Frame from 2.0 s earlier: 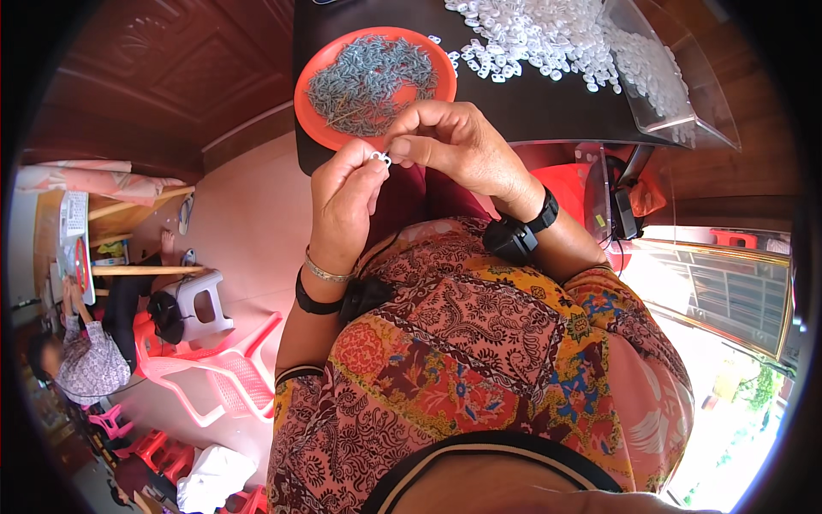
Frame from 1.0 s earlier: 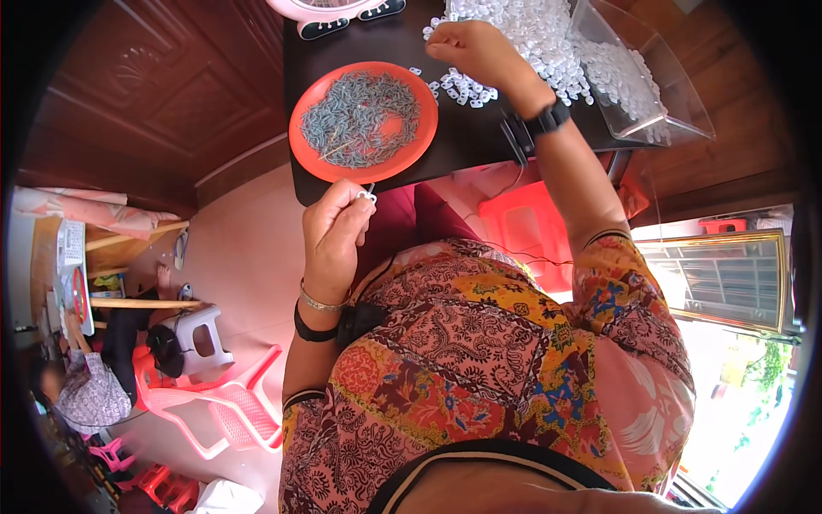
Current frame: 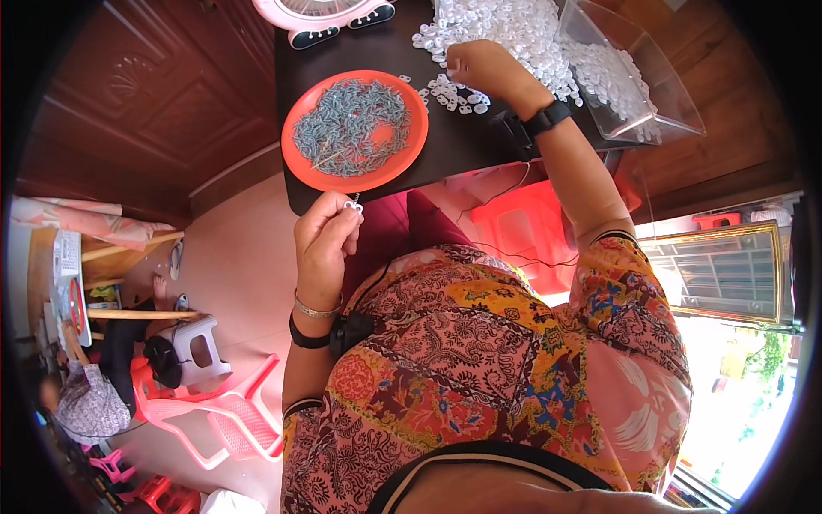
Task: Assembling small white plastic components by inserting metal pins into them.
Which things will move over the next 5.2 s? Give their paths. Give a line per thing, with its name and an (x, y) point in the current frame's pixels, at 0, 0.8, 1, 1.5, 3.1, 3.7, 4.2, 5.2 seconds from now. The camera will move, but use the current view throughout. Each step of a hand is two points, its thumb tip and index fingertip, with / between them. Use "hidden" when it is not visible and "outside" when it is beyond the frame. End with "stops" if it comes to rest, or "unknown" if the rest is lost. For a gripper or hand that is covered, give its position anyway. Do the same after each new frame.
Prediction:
small white plastic piece: (353, 207) (341, 189) (345, 193) (352, 193) (358, 198) (397, 154) (434, 117) hidden
thin metal pin: (357, 198) (340, 180) (345, 183) (352, 184) hidden hidden hidden hidden
small white plastic piece: hidden (352, 179) (357, 168) (351, 170) (358, 191) (398, 148) (435, 111) hidden
left hand: (352, 210)/(356, 224) (332, 189)/(351, 196) (340, 195)/(351, 204) (350, 195)/(356, 206) (340, 189)/(359, 206) (341, 197)/(364, 211) (340, 189)/(366, 201) (343, 197)/(365, 208)
right hand: (455, 73)/(450, 67) (364, 177)/(361, 171) (370, 161)/(363, 158) (366, 168)/(357, 161) (360, 211)/(351, 181) (363, 218)/(359, 197) (444, 120)/(447, 96) (471, 67)/(466, 63)

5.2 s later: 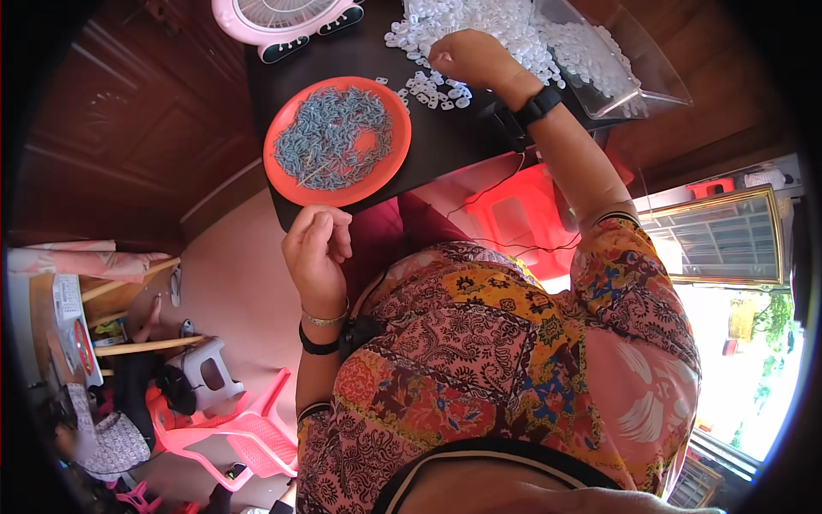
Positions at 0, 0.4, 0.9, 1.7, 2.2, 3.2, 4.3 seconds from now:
small white plastic piece: hidden hidden (367, 148) (347, 193) (331, 205) (311, 206) (309, 180)
left hand: (322, 213)/(346, 221) (330, 211)/(351, 219) (336, 167)/(372, 175) (347, 197)/(354, 210) (326, 206)/(336, 217) (303, 205)/(315, 207) (308, 176)/(316, 179)
right hand: (441, 61)/(436, 57) (438, 69)/(430, 65) (378, 140)/(367, 130) (367, 198)/(362, 187) (348, 136)/(349, 130) (331, 149)/(334, 142) (302, 173)/(306, 168)

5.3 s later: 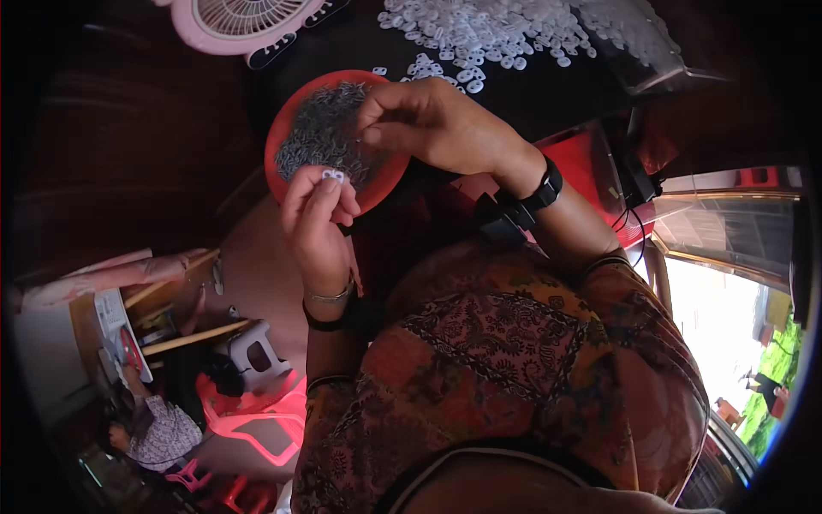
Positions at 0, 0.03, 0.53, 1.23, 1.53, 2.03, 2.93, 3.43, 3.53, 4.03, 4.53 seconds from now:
small white plastic piece: (334, 175) (333, 178) (336, 197) (349, 194) (351, 195) (355, 196) (337, 203) (356, 194) (364, 187) (356, 201) (347, 201)
thin metal pin: (358, 140) (354, 145) (340, 186) (347, 187) (350, 189) (345, 191) (338, 195) (358, 185) (366, 178) (355, 192) (346, 192)
small white plastic piece: hidden hidden hidden hidden hidden hidden hidden (441, 93) (407, 128) (365, 184) (367, 178)
left hand: (324, 180)/(337, 182) (326, 180)/(340, 184) (333, 200)/(343, 210) (347, 197)/(356, 207) (350, 197)/(356, 207) (355, 199)/(362, 214) (332, 205)/(343, 210) (349, 196)/(366, 192) (357, 189)/(375, 188) (345, 204)/(365, 206) (338, 206)/(357, 204)
right hand: (369, 140)/(365, 140) (369, 141)/(365, 143) (349, 184)/(346, 177) (354, 188)/(355, 181) (356, 186)/(357, 182) (364, 192)/(364, 186) (508, 58)/(515, 51) (452, 92)/(438, 84) (417, 125)/(400, 119) (373, 183)/(356, 177) (379, 175)/(371, 170)

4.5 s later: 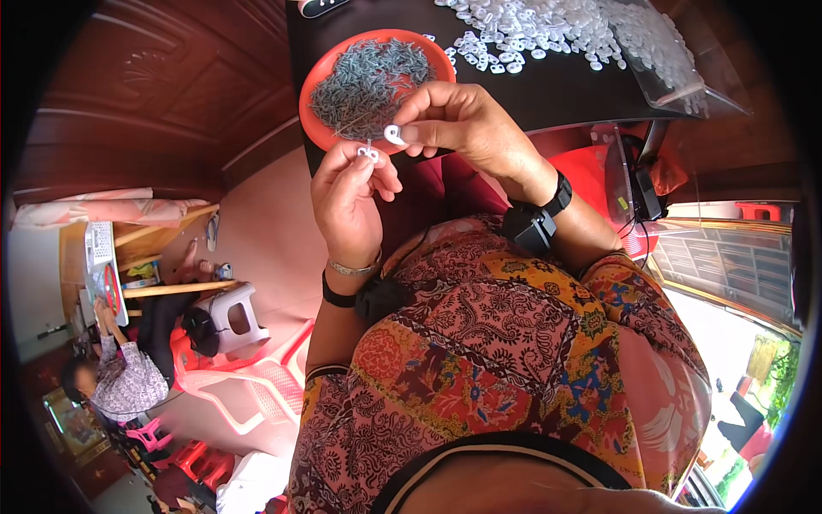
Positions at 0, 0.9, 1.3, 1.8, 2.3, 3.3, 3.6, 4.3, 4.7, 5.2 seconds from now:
small white plastic piece: (367, 153) (374, 159) (371, 160) (383, 159) (386, 156) (386, 157) (387, 162) (388, 163) hidden hidden
thin metal pin: (369, 144) (374, 148) (370, 152) (385, 150) hidden hidden hidden hidden hidden hidden
small white plastic piece: (393, 134) (396, 149) (385, 144) (388, 137) (383, 146) (384, 148) (386, 154) (390, 157) hidden hidden
left hand: (357, 157)/(378, 159) (364, 159)/(382, 164) (361, 162)/(381, 162) (377, 162)/(387, 164) (384, 160)/(390, 171) (370, 150)/(393, 159) (365, 155)/(387, 163) (366, 158)/(395, 171) (356, 156)/(386, 161) (368, 157)/(395, 165)
right hand: (406, 133)/(399, 127) (403, 152)/(394, 146) (395, 143)/(394, 140) (403, 136)/(395, 129) (398, 147)/(389, 142) (391, 171)/(380, 142) (392, 172)/(383, 151) (402, 168)/(397, 151) unknown

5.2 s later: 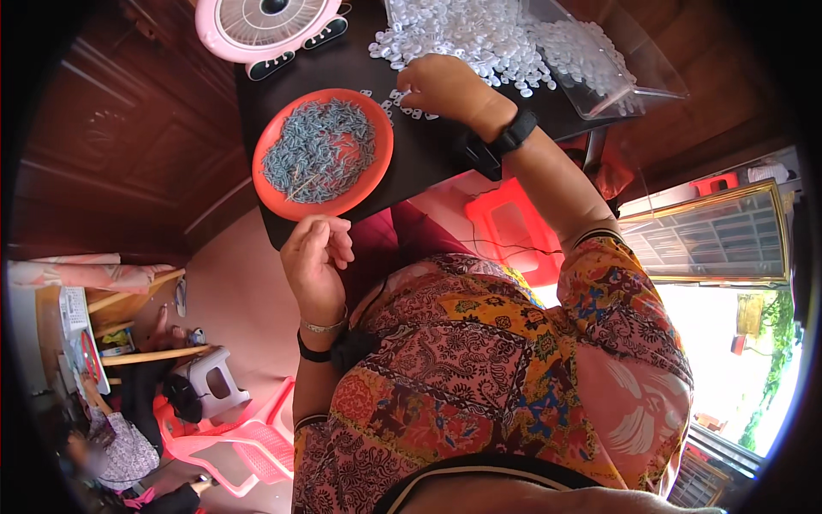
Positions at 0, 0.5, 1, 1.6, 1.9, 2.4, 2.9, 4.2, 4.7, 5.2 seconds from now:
small white plastic piece: hidden (387, 106) (352, 217) (331, 220) (326, 217) (313, 221) (320, 218) (344, 216) stops
thin metal pin: hidden hidden hidden hidden hidden hidden (329, 150) (346, 209) stops
left hand: (317, 223)/(343, 227) (322, 221)/(348, 223) (347, 220)/(359, 228) (326, 221)/(334, 224) (322, 218)/(330, 219) (309, 225)/(316, 225) (314, 221)/(322, 224) (345, 217)/(348, 226) stops
right hand: (403, 97)/(406, 88) (397, 107)/(398, 102) (362, 220)/(364, 212) (465, 56)/(466, 50) (401, 107)/(398, 98) (349, 152)/(351, 143) (338, 149)/(333, 150) (343, 203)/(346, 209) stops

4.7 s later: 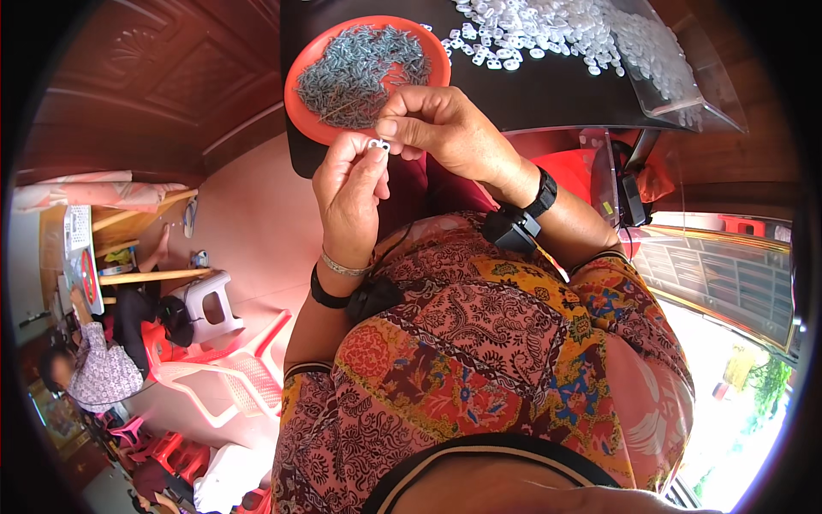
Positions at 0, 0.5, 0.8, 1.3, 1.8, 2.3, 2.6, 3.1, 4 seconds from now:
small white plastic piece: (379, 144) (378, 144) (379, 145) (386, 151) (381, 145) (382, 147) (375, 151) (358, 149) (384, 3)
thin metal pin: (381, 137) (382, 138) (383, 139) (385, 137) (386, 136) (376, 136) (370, 137) (360, 137) outside
left hand: (379, 148)/(382, 158) (374, 147)/(382, 156) (374, 147)/(384, 158) (382, 150)/(385, 166) (381, 147)/(387, 158) (382, 149)/(387, 163) (379, 153)/(382, 168) (352, 146)/(358, 153) (375, 2)/(383, 14)
right hand: (382, 126)/(381, 138) (384, 124)/(382, 138) (383, 127)/(382, 138) (384, 140)/(391, 146) (393, 121)/(387, 133) (386, 138)/(395, 140) (385, 142)/(395, 146) (505, 30)/(501, 23) (485, 33)/(486, 29)

